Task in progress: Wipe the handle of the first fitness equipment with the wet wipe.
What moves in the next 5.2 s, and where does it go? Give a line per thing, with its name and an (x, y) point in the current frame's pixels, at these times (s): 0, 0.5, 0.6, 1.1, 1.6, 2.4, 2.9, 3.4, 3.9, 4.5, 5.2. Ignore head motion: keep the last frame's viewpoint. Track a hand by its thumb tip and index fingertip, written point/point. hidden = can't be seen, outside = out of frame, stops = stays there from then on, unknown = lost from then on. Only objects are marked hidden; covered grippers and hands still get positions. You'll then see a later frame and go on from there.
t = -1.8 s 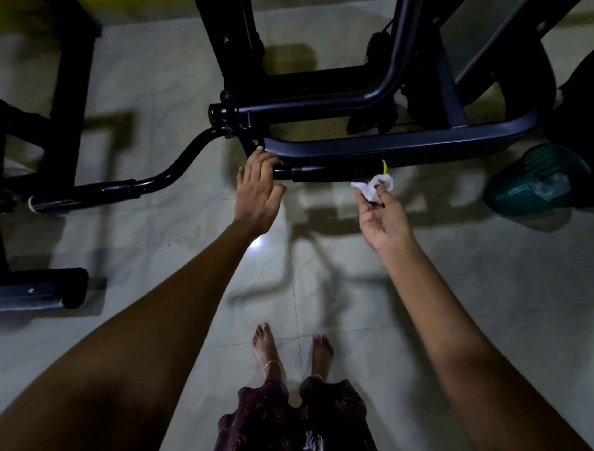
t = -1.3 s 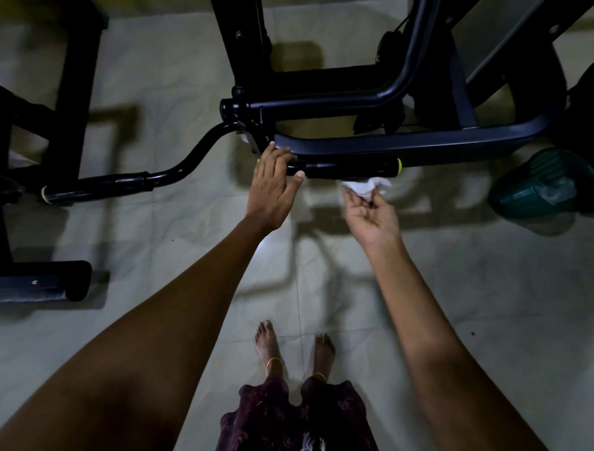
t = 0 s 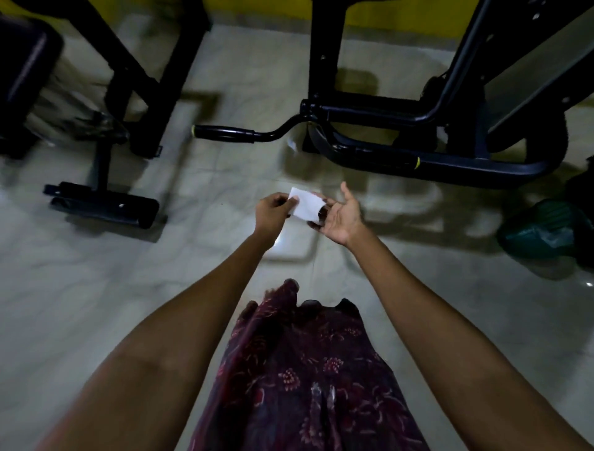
white wet wipe: (307, 206) (245, 185) (235, 178) (239, 143) (231, 128) (246, 128) (241, 125) (235, 129) stops
left hand: (293, 200)/(294, 203) (239, 178)/(241, 178) (225, 170)/(227, 169) (200, 155)/(195, 122) (208, 155)/(204, 123) (198, 134)/(205, 125) (199, 142)/(205, 124) (198, 145)/(204, 124) (197, 132)/(205, 125) stops
right hand: (330, 184)/(310, 197) (248, 184)/(250, 179) (238, 175)/(239, 170) (245, 144)/(245, 143) (231, 140)/(232, 140) (242, 130)/(247, 129) (239, 128)/(242, 123) (234, 135)/(237, 124) (230, 136)/(242, 125) (217, 134)/(237, 124) (219, 133)/(238, 121)

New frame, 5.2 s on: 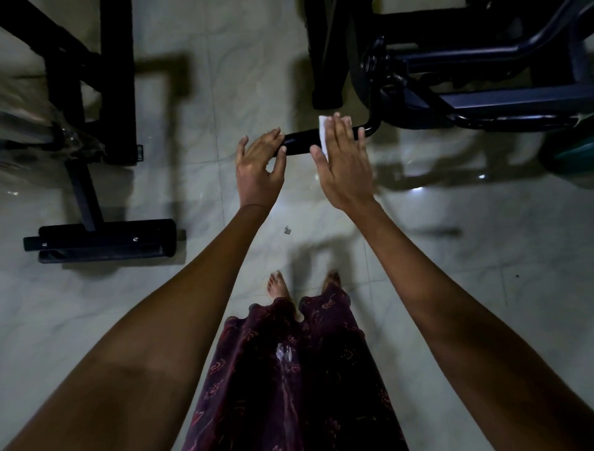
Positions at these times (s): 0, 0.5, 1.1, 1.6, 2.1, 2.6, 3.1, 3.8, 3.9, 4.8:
white wet wipe: (331, 132) (298, 142) (305, 135) (286, 140) (296, 142) (321, 140) (342, 132) (343, 140) (343, 140) (343, 153)
left hand: (278, 146)/(279, 135) (234, 126)/(244, 116) (266, 156)/(266, 133) (270, 158)/(265, 133) (272, 155)/(269, 136) (276, 145)/(270, 139) (273, 138)/(268, 139) (273, 138)/(269, 137) (273, 137)/(269, 137) (266, 146)/(269, 138)
right hand: (312, 145)/(326, 116) (288, 158)/(299, 125) (300, 142)/(307, 116) (300, 152)/(292, 125) (287, 169)/(296, 129) (314, 154)/(333, 120) (331, 128)/(348, 111) (324, 141)/(356, 129) (332, 127)/(352, 129) (382, 141)/(340, 136)

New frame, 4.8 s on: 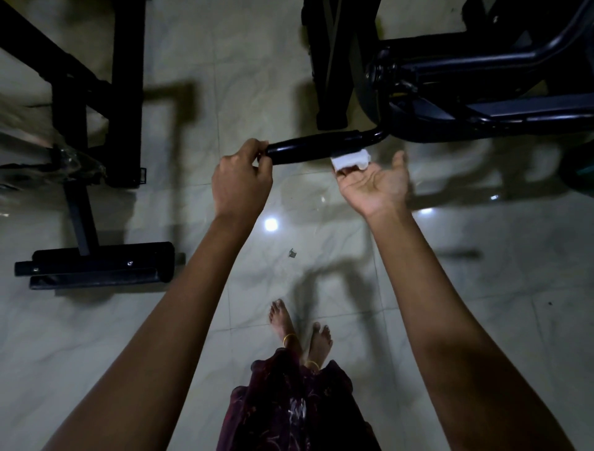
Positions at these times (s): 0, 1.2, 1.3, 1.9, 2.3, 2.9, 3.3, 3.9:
white wet wipe: (351, 161) (299, 168) (308, 172) (282, 172) (350, 161) (325, 128) (330, 126) (330, 127)
left hand: (262, 151)/(266, 144) (264, 148)/(264, 150) (263, 148)/(265, 150) (252, 151)/(264, 142) (256, 144)/(264, 140) (273, 148)/(265, 150) (275, 158)/(265, 145) (300, 179)/(261, 141)
right hand: (395, 146)/(347, 140) (357, 153)/(296, 155) (359, 154)/(298, 154) (335, 153)/(272, 160) (401, 151)/(352, 139) (297, 134)/(305, 124) (302, 161)/(319, 126) (317, 155)/(325, 123)

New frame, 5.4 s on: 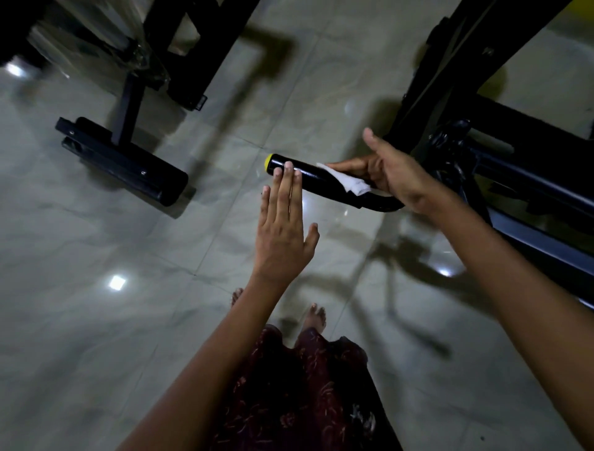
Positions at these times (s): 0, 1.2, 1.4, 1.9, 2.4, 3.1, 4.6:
white wet wipe: (346, 180) (294, 159) (317, 169) (328, 180) (345, 184) (379, 198) (333, 182)
left hand: (311, 219)/(291, 170) (310, 223)/(294, 171) (305, 218)/(293, 169) (286, 185)/(297, 161) (298, 183)/(300, 150) (305, 183)/(303, 156) (291, 169)/(301, 160)
right hand: (348, 132)/(314, 176) (296, 163)/(280, 152) (323, 173)/(308, 156) (340, 190)/(326, 167) (362, 205)/(347, 179) (367, 219)/(381, 186) (342, 201)/(329, 180)

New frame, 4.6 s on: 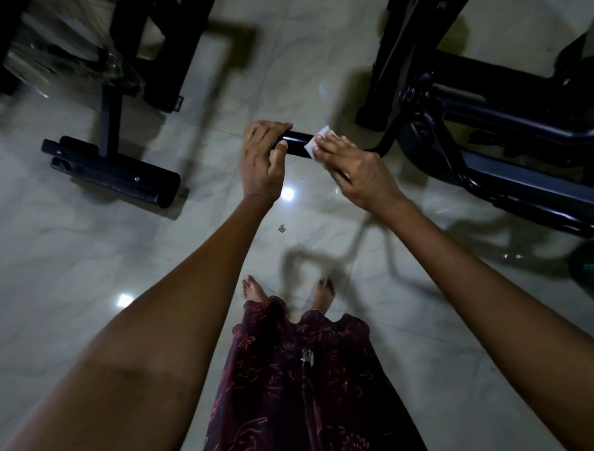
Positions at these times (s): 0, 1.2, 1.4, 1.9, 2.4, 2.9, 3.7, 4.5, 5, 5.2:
white wet wipe: (318, 142) (301, 139) (302, 140) (295, 138) (347, 161) (336, 168) (337, 171) (328, 168) (308, 162) (317, 162)
left hand: (279, 136)/(287, 129) (276, 166)/(277, 126) (275, 169)/(275, 128) (277, 172)/(276, 129) (283, 169)/(274, 128) (288, 171)/(278, 127) (290, 172)/(277, 125) (298, 170)/(277, 124) stops
right hand: (329, 157)/(315, 142) (300, 146)/(306, 132) (311, 151)/(317, 136) (297, 149)/(300, 131) (354, 166)/(357, 156) (347, 170)/(335, 158) (375, 172)/(333, 153) (372, 160)/(324, 149) (356, 147)/(300, 145) (377, 155)/(318, 153)

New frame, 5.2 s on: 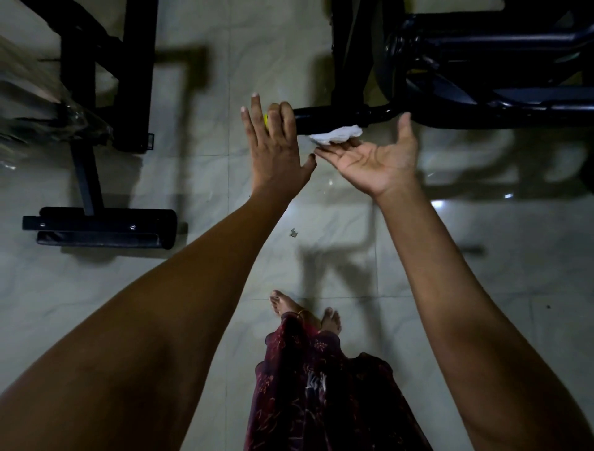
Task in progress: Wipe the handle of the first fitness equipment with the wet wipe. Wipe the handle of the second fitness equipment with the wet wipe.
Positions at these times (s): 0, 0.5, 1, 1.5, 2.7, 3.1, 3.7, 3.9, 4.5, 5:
white wet wipe: (336, 135) (367, 135) (363, 136) (367, 164) outside hidden hidden hidden outside outside
left hand: (312, 154)/(283, 108) (312, 154)/(283, 107) (311, 153)/(278, 109) (305, 164)/(281, 100) outside unknown
right hand: (404, 102)/(333, 125) (425, 104)/(357, 118) (395, 104)/(359, 112) (377, 159)/(373, 158) outside unknown

